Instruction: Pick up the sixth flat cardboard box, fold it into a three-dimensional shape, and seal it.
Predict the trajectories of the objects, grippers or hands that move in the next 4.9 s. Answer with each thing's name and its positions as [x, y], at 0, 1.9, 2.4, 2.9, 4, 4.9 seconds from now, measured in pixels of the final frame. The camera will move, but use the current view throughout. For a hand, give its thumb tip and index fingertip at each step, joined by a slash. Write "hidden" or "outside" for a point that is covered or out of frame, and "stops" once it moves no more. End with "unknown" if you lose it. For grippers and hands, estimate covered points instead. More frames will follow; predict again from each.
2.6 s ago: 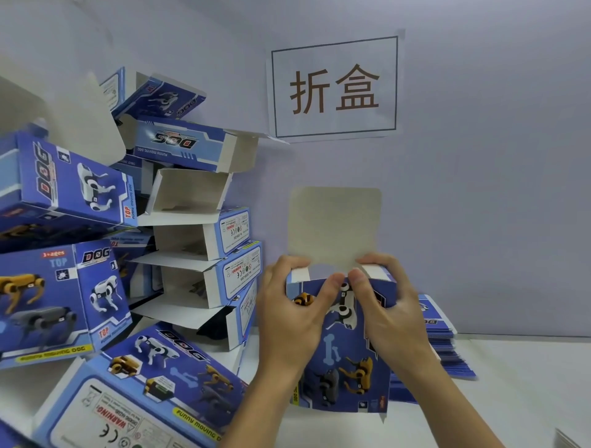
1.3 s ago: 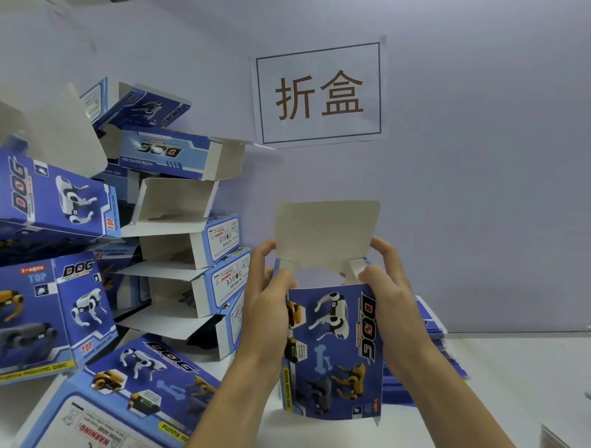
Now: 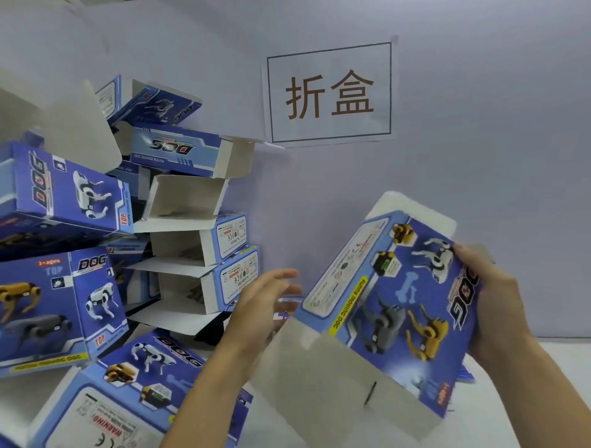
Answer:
blue robot dog cardboard box: [392, 314] [399, 387] [389, 379] [392, 319] [343, 341] [334, 334]
left hand: [285, 278]/[302, 274] [316, 315]/[327, 311] [271, 282]/[266, 286] [296, 261]/[288, 250] [293, 273]/[278, 240] [305, 267]/[305, 260]

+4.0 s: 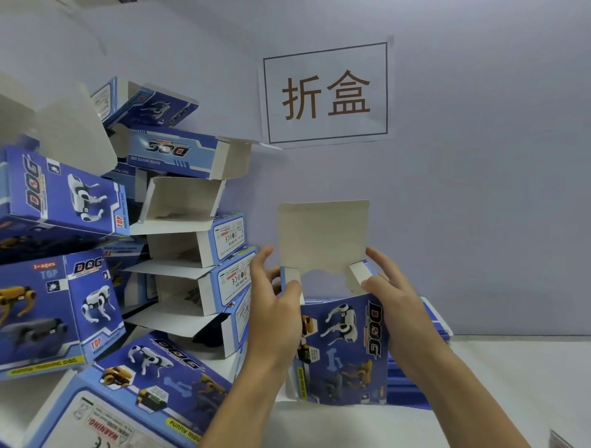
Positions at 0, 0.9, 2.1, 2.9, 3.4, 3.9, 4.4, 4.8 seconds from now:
blue robot dog cardboard box: [340, 342] [331, 335] [339, 336] [335, 337] [334, 335] [336, 337] [317, 298] [295, 253]
left hand: [290, 274]/[275, 241] [301, 268]/[301, 261] [310, 271]/[324, 269] [304, 280]/[320, 269] [303, 282]/[323, 284] [323, 289]/[325, 280] [269, 260]/[257, 240] [236, 262]/[253, 271]
right hand: [359, 277]/[356, 246] [348, 278]/[350, 257] [366, 282]/[359, 275] [362, 282]/[355, 271] [364, 283]/[357, 276] [357, 286]/[353, 266] [399, 260]/[390, 257] [299, 286]/[303, 301]

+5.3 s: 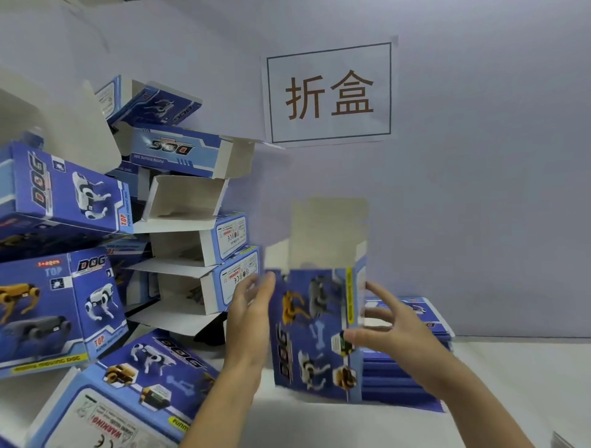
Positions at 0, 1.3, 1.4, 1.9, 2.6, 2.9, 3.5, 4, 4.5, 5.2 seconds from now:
blue robot dog cardboard box: [317, 328] [334, 383] [333, 382] [331, 383] [327, 381] [327, 381] [325, 378] [331, 384] [331, 378] [332, 383]
left hand: [278, 269]/[268, 270] [290, 307]/[305, 325] [293, 315]/[305, 325] [289, 322]/[305, 286] [302, 300]/[290, 301] [270, 309]/[269, 323] [281, 326]/[286, 324] [301, 294]/[311, 285] [314, 353]/[305, 284] [307, 296]/[310, 322]
right hand: [342, 331]/[357, 277] [367, 300]/[334, 312] [354, 308]/[337, 324] [352, 317]/[342, 287] [349, 304]/[352, 309] [376, 306]/[371, 324] [371, 337]/[365, 326] [363, 302]/[357, 290] [356, 335]/[358, 284] [370, 289]/[368, 316]

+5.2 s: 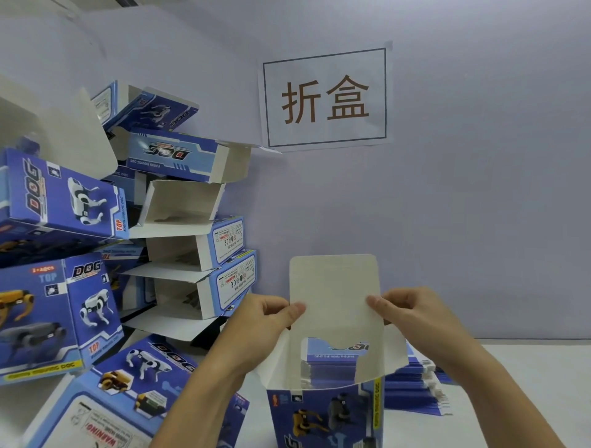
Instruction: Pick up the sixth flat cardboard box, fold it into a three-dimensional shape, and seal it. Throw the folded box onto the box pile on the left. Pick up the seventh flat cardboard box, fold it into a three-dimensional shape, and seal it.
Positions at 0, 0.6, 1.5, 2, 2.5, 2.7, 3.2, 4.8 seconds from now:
blue robot dog cardboard box: [328, 388] [327, 388] [335, 390] [336, 391] [363, 374] [368, 369] [335, 281] hidden
left hand: [303, 300]/[306, 326] [297, 307]/[301, 297] [311, 279]/[315, 258] [311, 280]/[324, 281] [318, 346]/[310, 270] [318, 400]/[327, 299] [289, 284]/[298, 278] unknown
right hand: [366, 293]/[364, 319] [362, 302]/[356, 309] [355, 276]/[355, 257] [356, 276]/[356, 272] [434, 263]/[429, 256] [452, 264]/[441, 251] [455, 313]/[430, 297] [399, 246]/[367, 235]

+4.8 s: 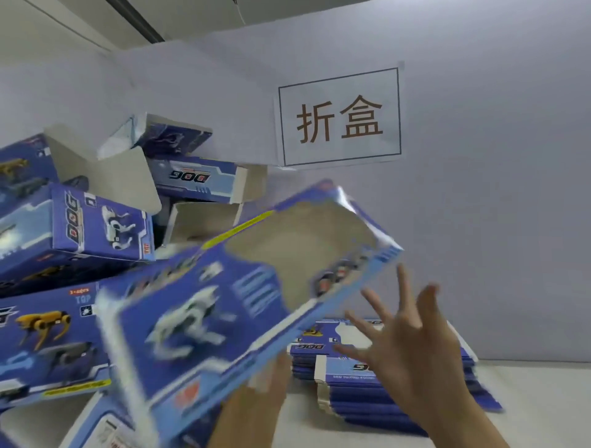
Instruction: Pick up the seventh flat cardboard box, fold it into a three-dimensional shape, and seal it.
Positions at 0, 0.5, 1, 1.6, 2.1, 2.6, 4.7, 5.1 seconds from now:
blue robot dog cardboard box: hidden [400, 259] [392, 295] [51, 69] [61, 125] hidden hidden hidden
blue robot dog cardboard box: [346, 344] [346, 344] [346, 344] [346, 344] [372, 354] [366, 351] [386, 324] [359, 322]
right hand: [418, 270]/[385, 255] [457, 282]/[416, 281] [406, 355]/[380, 378] [410, 354]/[387, 357] [410, 366]/[396, 363] [384, 348]/[384, 364] [419, 336]/[396, 307] [372, 356]/[344, 306]

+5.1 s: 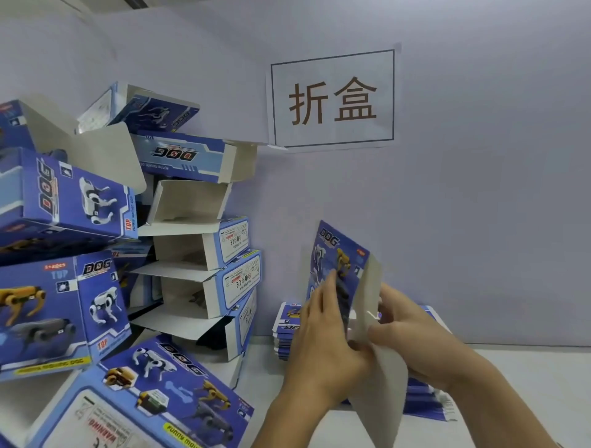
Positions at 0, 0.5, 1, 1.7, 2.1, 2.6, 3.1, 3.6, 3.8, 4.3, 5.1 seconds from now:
blue robot dog cardboard box: [346, 296] [324, 295] [342, 290] [381, 310] [383, 300] [335, 310] [359, 323] [325, 336] [327, 337] [325, 341] [333, 341]
left hand: [373, 333]/[337, 264] [317, 307]/[293, 290] [313, 329]/[317, 272] [319, 344]/[316, 294] [323, 335]/[315, 279] [326, 294]/[314, 270] [354, 304]/[330, 275] [318, 279]/[282, 240] [322, 277]/[285, 239] [312, 266]/[276, 239] [318, 270]/[295, 253]
right hand: [358, 335]/[331, 286] [334, 317]/[320, 265] [364, 374]/[351, 326] [391, 291]/[375, 298] [381, 290]/[383, 278] [331, 308]/[382, 244] [378, 276]/[414, 241] [338, 292]/[360, 248] [341, 289]/[369, 246] [338, 294]/[370, 239] [342, 289]/[354, 244]

